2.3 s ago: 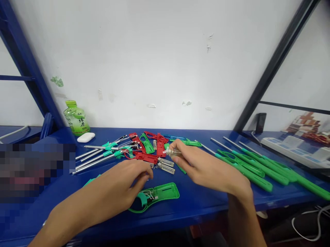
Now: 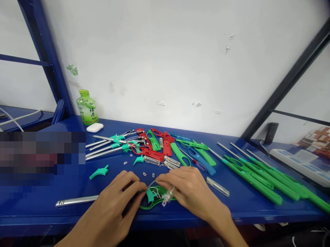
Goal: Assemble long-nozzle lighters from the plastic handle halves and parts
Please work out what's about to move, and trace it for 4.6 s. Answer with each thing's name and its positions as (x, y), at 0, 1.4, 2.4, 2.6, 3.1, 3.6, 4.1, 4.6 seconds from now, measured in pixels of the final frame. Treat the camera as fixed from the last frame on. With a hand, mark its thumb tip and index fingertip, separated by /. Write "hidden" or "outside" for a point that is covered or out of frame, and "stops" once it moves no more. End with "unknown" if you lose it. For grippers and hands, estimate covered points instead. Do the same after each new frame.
clear plastic fuel tank: (171, 193) (162, 181) (169, 189) (169, 190) (168, 191) (167, 192) (170, 189) (168, 179)
left hand: (141, 188)/(149, 189) (140, 191)/(151, 194) (140, 191)/(150, 193) (142, 191)/(150, 183) (132, 187)/(136, 185) (131, 185)/(135, 194) (154, 175)/(159, 178) (153, 176)/(160, 178)
right hand: (159, 183)/(156, 182) (152, 169)/(147, 171) (162, 180)/(155, 182) (161, 179)/(154, 182) (160, 181)/(154, 181) (159, 181)/(154, 182) (163, 179)/(156, 180) (169, 176)/(170, 188)

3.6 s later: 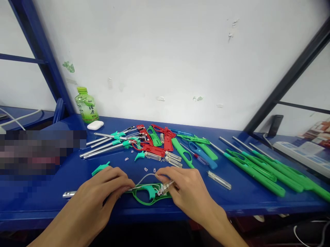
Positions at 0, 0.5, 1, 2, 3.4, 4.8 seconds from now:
clear plastic fuel tank: (168, 186) (171, 183) (169, 174) (170, 175) (170, 177) (172, 185)
green lighter body with metal nozzle: (145, 192) (149, 192) (150, 191) (151, 192) (152, 191) (154, 189)
left hand: (132, 181)/(136, 189) (154, 170)/(160, 173) (154, 171)/(160, 173) (150, 174)/(160, 178) (152, 174)/(159, 179) (153, 192)/(161, 186)
right hand: (160, 176)/(155, 177) (163, 174)/(157, 175) (169, 171)/(171, 182) (166, 177)/(163, 179) (167, 180)/(163, 179) (169, 187)/(168, 186)

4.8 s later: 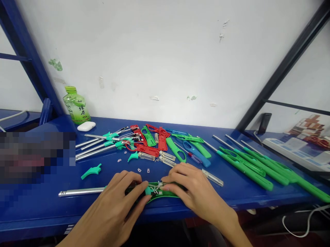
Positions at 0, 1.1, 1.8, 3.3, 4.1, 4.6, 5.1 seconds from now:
green handle cover half: (176, 150) (176, 150) (176, 150) (176, 151) (182, 151) (184, 159) (182, 159)
left hand: (145, 193)/(154, 187) (139, 189)/(157, 189) (139, 190)/(155, 187) (141, 194)/(157, 183) (142, 194)/(156, 182) (144, 192)/(154, 179) (144, 194)/(156, 182)
right hand: (162, 187)/(161, 186) (163, 186)/(160, 187) (210, 149)/(207, 149) (180, 167)/(186, 164) (187, 162)/(191, 166) (202, 161)/(179, 158) (190, 160)/(179, 160)

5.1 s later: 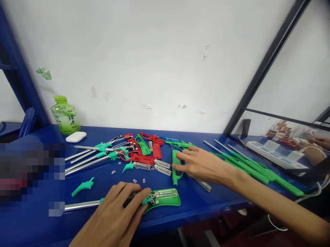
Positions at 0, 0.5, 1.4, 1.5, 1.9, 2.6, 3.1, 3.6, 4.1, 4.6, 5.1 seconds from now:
green lighter body with metal nozzle: (141, 200) (141, 200) (136, 202) (136, 202) (132, 207) (135, 206) (136, 205) (136, 205) (134, 205) (139, 207) (142, 217)
green handle cover half: (176, 167) (150, 169) (147, 177) (147, 178) (152, 197) (151, 200) (152, 199) (151, 199) (150, 199) (154, 205) (159, 214)
left hand: (141, 206)/(152, 193) (142, 205)/(152, 185) (115, 189)/(127, 168) (112, 194)/(128, 173) (120, 195)/(131, 182) (121, 200)/(134, 186) (112, 202)/(133, 191) (111, 201)/(134, 190) (106, 202)/(116, 189) (117, 206)/(129, 196) (100, 221)/(134, 203)
right hand: (184, 166)/(174, 167) (181, 167)/(174, 166) (171, 170)/(162, 168) (172, 174)/(160, 171) (168, 203)/(159, 187) (163, 206)/(158, 189) (164, 204)/(157, 188) (165, 202)/(156, 185) (163, 204)/(157, 188) (161, 220)/(156, 199) (162, 231)/(156, 210)

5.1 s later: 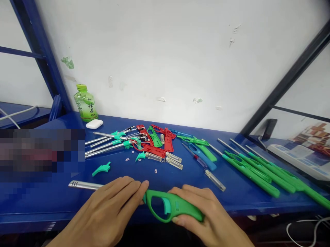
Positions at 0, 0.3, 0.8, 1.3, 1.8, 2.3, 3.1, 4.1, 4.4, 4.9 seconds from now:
green lighter body with metal nozzle: (155, 204) (156, 204) (155, 196) (155, 193) (146, 193) stops
green handle cover half: (175, 204) (175, 204) (172, 192) (171, 189) (162, 190) (165, 192) (161, 201) stops
red-handled screwdriver: (196, 157) (196, 157) (196, 157) (196, 157) (196, 157) (196, 157) (196, 157) (166, 158) (168, 158) (171, 155)
left hand: (116, 201)/(148, 190) (117, 199)/(149, 191) (124, 190)/(148, 182) (134, 190)/(146, 180) (130, 192)/(144, 179) (148, 200)/(161, 181) (146, 195)/(156, 179) (146, 196)/(156, 181) (146, 193)/(155, 178) (146, 193)/(154, 178)
right hand: (175, 221)/(167, 199) (175, 221)/(167, 203) (172, 205)/(169, 185) (174, 193)/(171, 183) (177, 185)/(170, 184) (210, 169)/(204, 168) (204, 159)/(205, 160) (163, 163)/(163, 161) (162, 163)/(162, 160) (163, 159)/(166, 164)

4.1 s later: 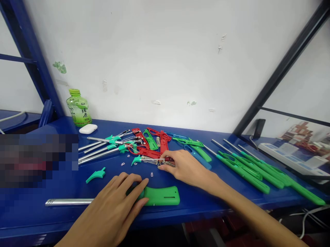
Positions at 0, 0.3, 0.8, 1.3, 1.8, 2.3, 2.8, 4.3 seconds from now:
red-handled screwdriver: (163, 161) (164, 160) (167, 157) (181, 165) (183, 172) (198, 171) (195, 180) (191, 178)
right hand: (159, 167)/(160, 164) (158, 166)/(159, 163) (160, 162)/(163, 167) (175, 169)/(181, 179) (173, 181)/(182, 181) (188, 174)/(193, 187) (185, 181)/(191, 191) (178, 178)/(180, 186)

